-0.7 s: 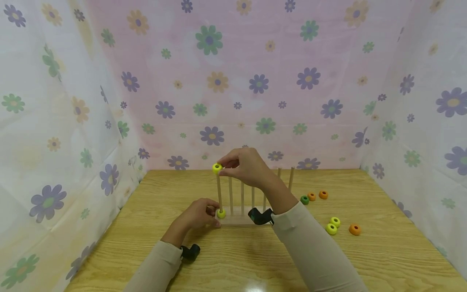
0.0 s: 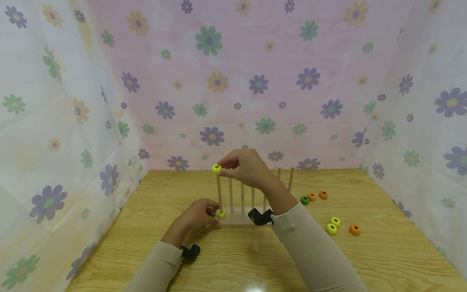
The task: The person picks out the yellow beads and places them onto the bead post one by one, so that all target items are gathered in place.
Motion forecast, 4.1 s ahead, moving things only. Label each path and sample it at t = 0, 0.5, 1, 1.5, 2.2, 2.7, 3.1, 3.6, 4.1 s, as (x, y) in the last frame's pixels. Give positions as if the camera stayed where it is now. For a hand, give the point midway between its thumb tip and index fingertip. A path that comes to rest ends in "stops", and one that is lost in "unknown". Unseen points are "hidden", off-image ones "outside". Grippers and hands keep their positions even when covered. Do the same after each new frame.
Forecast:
yellow bead: (217, 169) (217, 169) (217, 170) (216, 170) (221, 210) stops
right hand: (222, 171) (222, 172) (223, 172) (223, 171) (223, 171) (225, 170) (231, 171) (239, 176) (252, 180)

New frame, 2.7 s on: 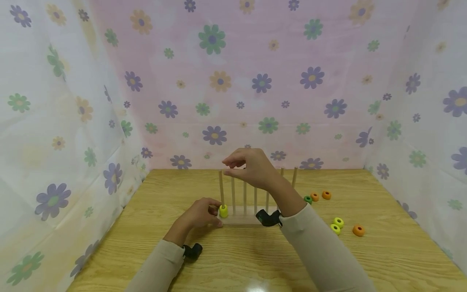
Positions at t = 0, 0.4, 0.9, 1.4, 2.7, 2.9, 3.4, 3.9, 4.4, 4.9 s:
right hand: (227, 169) (233, 171) (242, 175) (254, 179) (287, 196) (293, 198) (302, 201) (305, 203) (306, 207) (305, 211)

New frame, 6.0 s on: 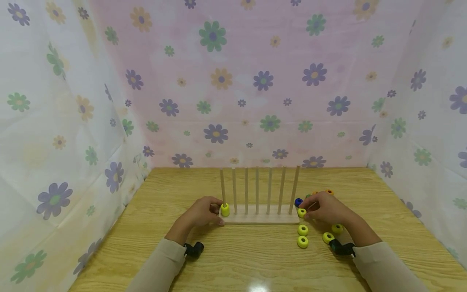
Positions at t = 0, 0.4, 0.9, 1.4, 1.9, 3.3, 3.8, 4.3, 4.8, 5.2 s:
yellow bead: (302, 213) (302, 213) (303, 211) (302, 207) (303, 200) (308, 182) (308, 177) (309, 171) (307, 165) (303, 163)
right hand: (306, 214) (307, 215) (307, 213) (307, 208) (309, 201) (312, 184) (313, 179) (314, 172) (312, 167) (307, 164)

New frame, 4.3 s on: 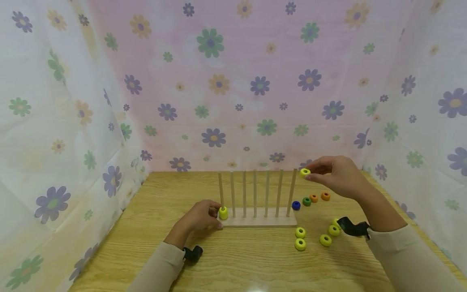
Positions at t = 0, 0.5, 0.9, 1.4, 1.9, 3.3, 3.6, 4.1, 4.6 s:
yellow bead: (305, 173) (303, 167) (299, 165) (289, 165) (279, 164) (254, 164) (248, 164) (239, 166) (231, 167)
right hand: (310, 175) (308, 169) (303, 167) (294, 166) (284, 165) (259, 168) (253, 167) (244, 168) (235, 169)

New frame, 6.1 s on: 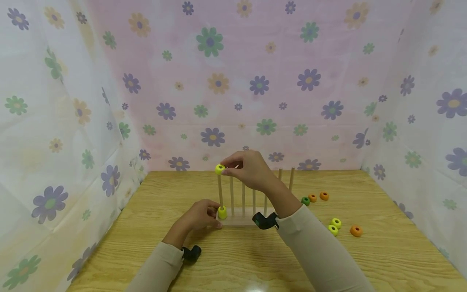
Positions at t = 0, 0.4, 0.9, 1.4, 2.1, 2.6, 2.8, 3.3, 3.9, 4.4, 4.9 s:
yellow bead: (220, 169) (219, 168) (219, 168) (220, 189) (222, 206) stops
right hand: (225, 170) (224, 170) (223, 169) (224, 170) (225, 170) (229, 169) (232, 170) (243, 174) (261, 177) (276, 180) (293, 188)

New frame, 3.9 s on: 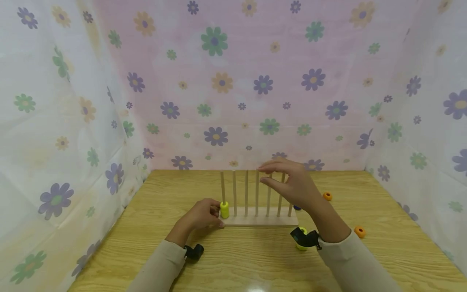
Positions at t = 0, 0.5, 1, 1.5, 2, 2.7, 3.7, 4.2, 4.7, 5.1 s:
right hand: (264, 177) (280, 179) (296, 188) (311, 192) (326, 199) (337, 210) (342, 219) (343, 221) (343, 222) (342, 218)

